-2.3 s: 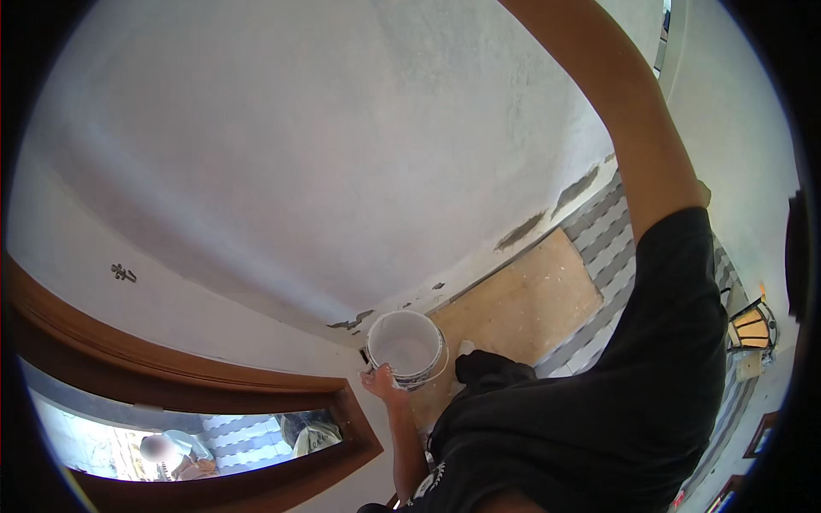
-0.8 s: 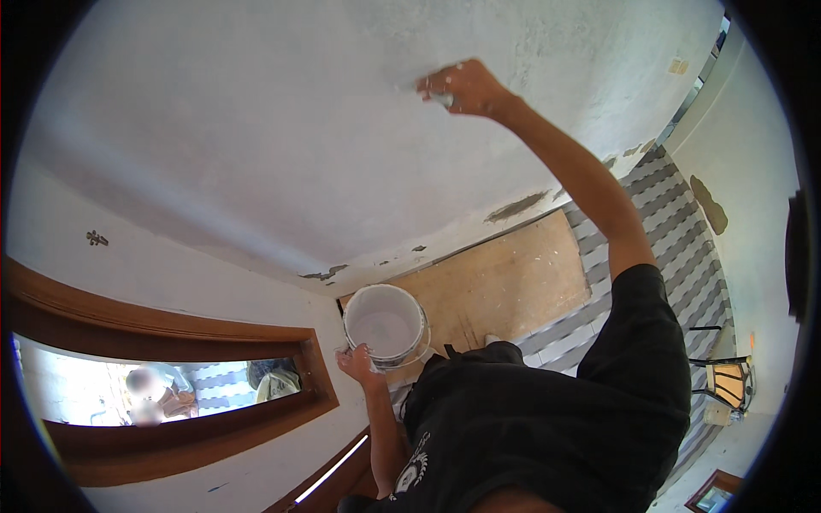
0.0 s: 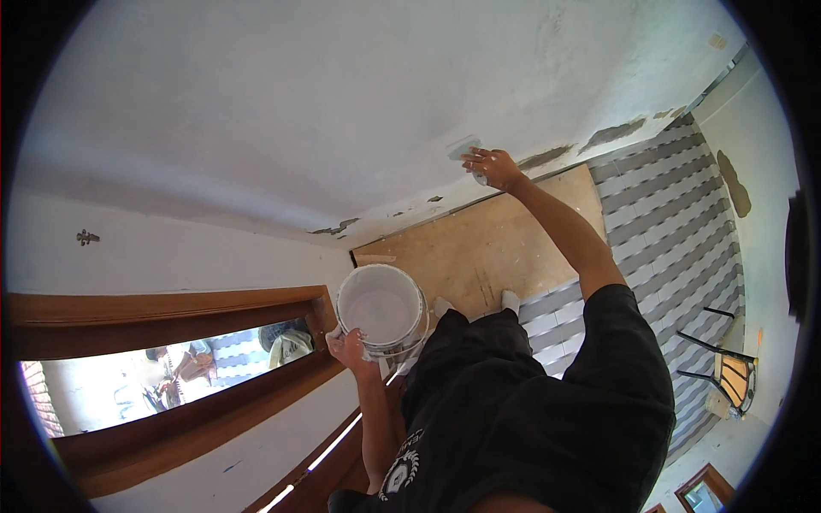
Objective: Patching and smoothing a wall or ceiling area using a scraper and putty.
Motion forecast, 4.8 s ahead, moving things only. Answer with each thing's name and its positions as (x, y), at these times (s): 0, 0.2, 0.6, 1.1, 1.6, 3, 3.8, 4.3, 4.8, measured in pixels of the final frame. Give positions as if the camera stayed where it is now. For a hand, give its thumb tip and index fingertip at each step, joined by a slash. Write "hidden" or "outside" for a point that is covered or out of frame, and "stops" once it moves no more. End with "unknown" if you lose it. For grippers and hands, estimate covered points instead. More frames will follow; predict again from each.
white plastic paint bucket: (381, 309) (385, 306) (426, 295) (486, 301) (505, 300) (529, 284) (557, 270) (581, 269) (530, 270)
wide gray-green paint brush: (471, 158) (446, 119) (444, 20) (542, 188) (546, 282) (555, 284) (549, 266) (621, 288) (563, 275)
left hand: (354, 331)/(347, 329) (358, 329)/(349, 326) (403, 318)/(392, 316) (462, 313)/(447, 312) (486, 308)/(472, 305) (506, 296)/(498, 286) (531, 273)/(525, 263) (559, 263)/(553, 248) (506, 264)/(503, 252)
right hand: (475, 169)/(467, 164) (453, 129)/(444, 122) (451, 27)/(438, 18) (540, 190)/(536, 183) (558, 273)/(553, 272) (559, 282)/(554, 280) (550, 265)/(548, 264) (637, 295)/(624, 287) (570, 288)/(567, 279)

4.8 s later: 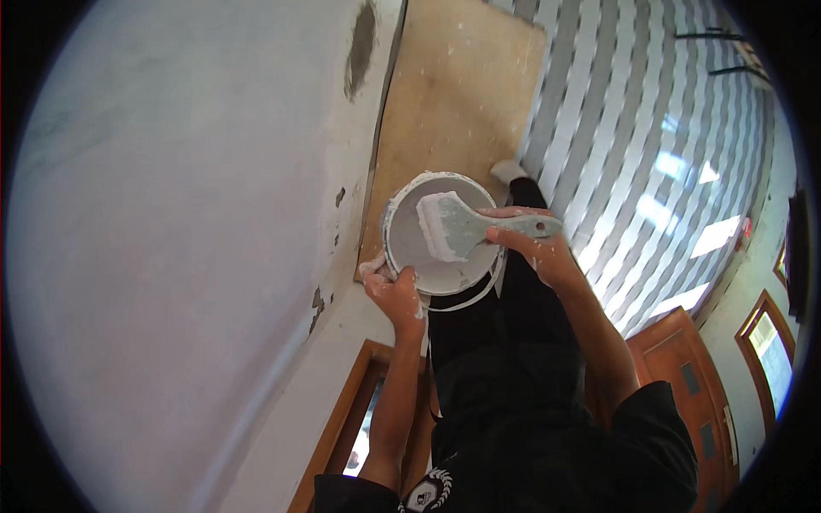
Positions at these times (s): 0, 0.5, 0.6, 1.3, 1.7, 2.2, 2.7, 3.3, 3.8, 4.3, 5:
white plastic paint bucket: (443, 233) (421, 237) (417, 225) (406, 207) (409, 207) (393, 208) (385, 213) (382, 222) (387, 227) stops
wide gray-green paint brush: (472, 227) (447, 238) (442, 225) (435, 206) (427, 203) (413, 200) (403, 195) (343, 114) (346, 110) (336, 109) (301, 120)
left hand: (407, 268)/(391, 261) (394, 262)/(380, 257) (390, 249)/(375, 244) (379, 235)/(365, 230) (386, 234)/(371, 229) (374, 235)/(360, 232) (366, 240)/(353, 238) (363, 247)/(348, 243) (367, 251)/(355, 247) stops
right hand: (496, 237)/(486, 219) (458, 246)/(453, 231) (455, 234)/(450, 220) (444, 209)/(441, 198) (438, 207)/(435, 197) (425, 204)/(423, 194) (419, 192)/(415, 186) (344, 115)/(345, 110) (345, 112)/(349, 106) (338, 106)/(338, 101) (306, 124)/(305, 111)

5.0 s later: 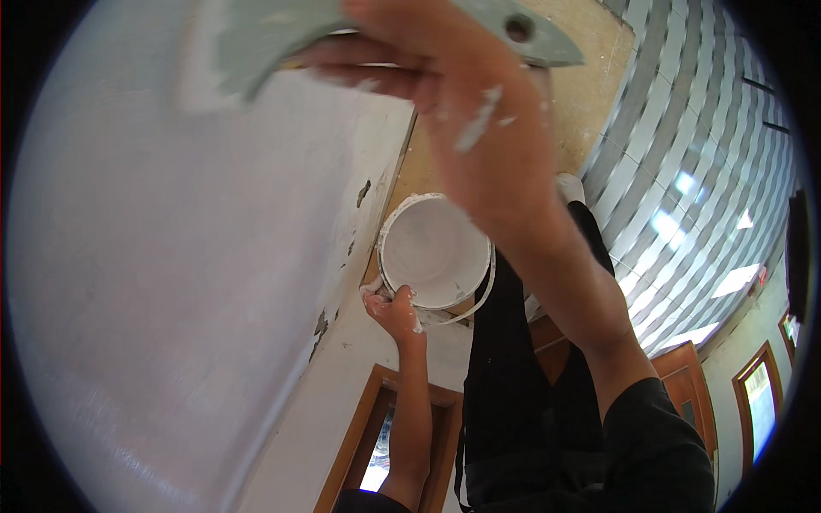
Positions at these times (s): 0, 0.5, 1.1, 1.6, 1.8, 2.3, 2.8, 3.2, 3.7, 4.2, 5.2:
white plastic paint bucket: (435, 251) (436, 252) (439, 251) (437, 257) (436, 258) (440, 255) (439, 258) (442, 256) (446, 255) (503, 342) outside
wide gray-green paint brush: (333, 26) (386, 28) (409, 48) (365, 62) (322, 42) (412, 78) (321, 50) (426, 40) outside (712, 90) hidden
left hand: (404, 288)/(385, 281) (407, 292)/(387, 285) (410, 288)/(391, 281) (412, 294)/(391, 288) (410, 290)/(392, 285) (413, 290)/(395, 286) (415, 294)/(395, 289) (414, 293)/(395, 292) (419, 295)/(398, 293) (444, 382)/(417, 371) outside
right hand: (354, 34)/(350, 6) (383, 28)/(388, 27) (438, 54)/(423, 41) (368, 64)/(368, 53) (342, 42)/(330, 26) (415, 77)/(416, 69) (361, 50)/(345, 31) (429, 40)/(429, 35) outside unknown

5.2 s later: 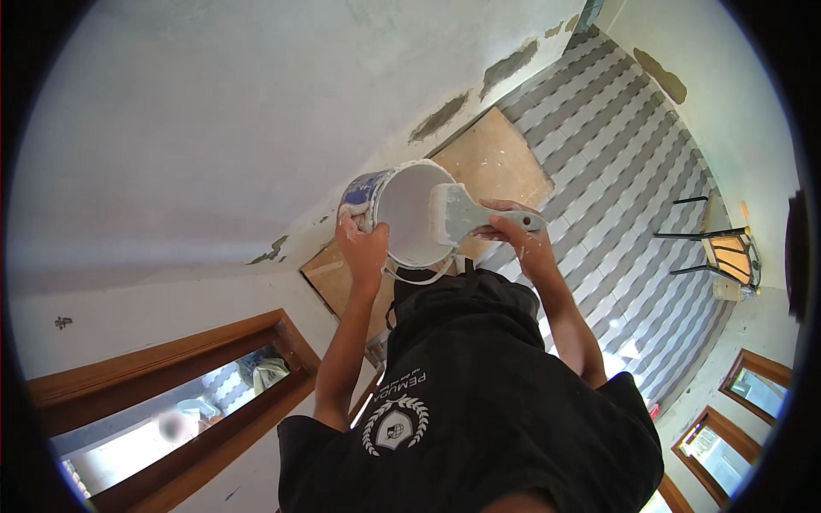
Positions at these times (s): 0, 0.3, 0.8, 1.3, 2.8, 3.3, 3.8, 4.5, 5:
white plastic paint bucket: (403, 213) (411, 208) (421, 207) (411, 192) (200, 77) (205, 64) (202, 72) (198, 85) (197, 94)
wide gray-green paint brush: (475, 217) (464, 215) (424, 199) (434, 185) outside hidden hidden hidden hidden
left hand: (379, 223)/(367, 210) (375, 220)/(365, 206) (389, 217)/(377, 205) (371, 206)/(357, 196) (135, 98)/(136, 105) (145, 91)/(149, 94) (152, 102)/(152, 108) (148, 123)/(146, 122) (146, 137)/(143, 136)
right hand: (500, 215)/(487, 203) (478, 216)/(470, 205) (417, 202)/(421, 196) (457, 173)/(448, 171) unknown

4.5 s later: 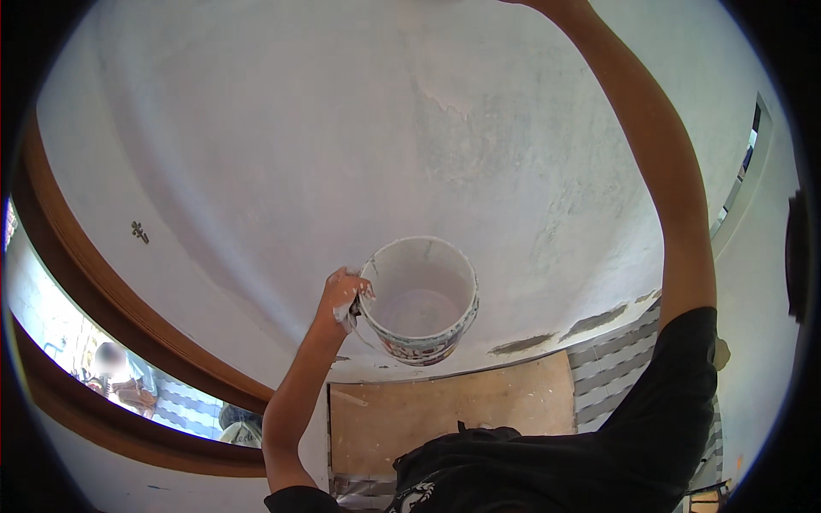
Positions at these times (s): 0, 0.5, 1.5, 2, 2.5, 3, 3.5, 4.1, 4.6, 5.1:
white plastic paint bucket: (418, 299) (413, 302) (407, 308) (402, 311) (401, 308) (401, 314) (395, 317) (392, 328) (381, 333) (382, 335)
wide gray-green paint brush: (451, 60) (471, 36) outside (497, 7) (493, 108) (498, 90) (502, 74) (479, 23) (483, 29) (487, 35)
left hand: (367, 286)/(362, 278) (359, 293)/(353, 285) (351, 296)/(344, 297) (346, 299)/(339, 300) (346, 298)/(338, 299) (343, 303)/(337, 302) (345, 311)/(337, 313) (349, 332)/(341, 330) (335, 343)/(331, 345) (338, 339)/(338, 340)
right hand: outside (490, 63)/(460, 44) outside (515, 33)/(490, 16) (511, 118)/(496, 112) outside (513, 101)/(496, 86) (482, 26)/(479, 21) outside (499, 61)/(488, 52)

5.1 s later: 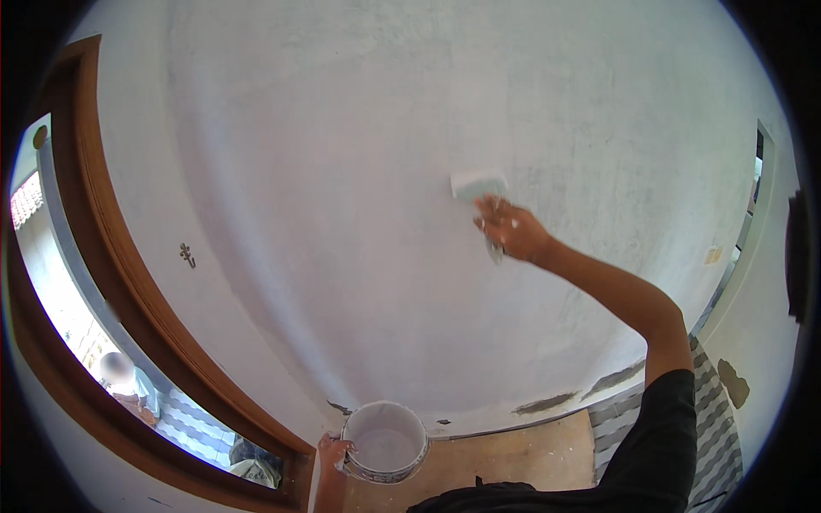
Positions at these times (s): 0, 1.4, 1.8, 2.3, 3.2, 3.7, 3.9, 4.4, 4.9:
white plastic paint bucket: (384, 441) (399, 442) (413, 460) (407, 456) (405, 455) (405, 449) (406, 451) (403, 450) (398, 453)
wide gray-green paint brush: (484, 203) (510, 205) (500, 316) (495, 220) (503, 217) (485, 219) (488, 137) (416, 89) (433, 118)
left hand: (348, 441)/(347, 442) (364, 452)/(361, 445) (380, 467)/(373, 458) (373, 464)/(367, 455) (369, 460)/(364, 453) (372, 456)/(365, 448) (370, 459)/(363, 451) stops
right hand: (492, 232)/(483, 221) (524, 222)/(505, 213) (509, 323)/(496, 314) (507, 219)/(501, 211) (515, 240)/(497, 230) (489, 226)/(482, 220) (488, 143)/(480, 136) (433, 109)/(420, 93) (438, 125)/(423, 118)

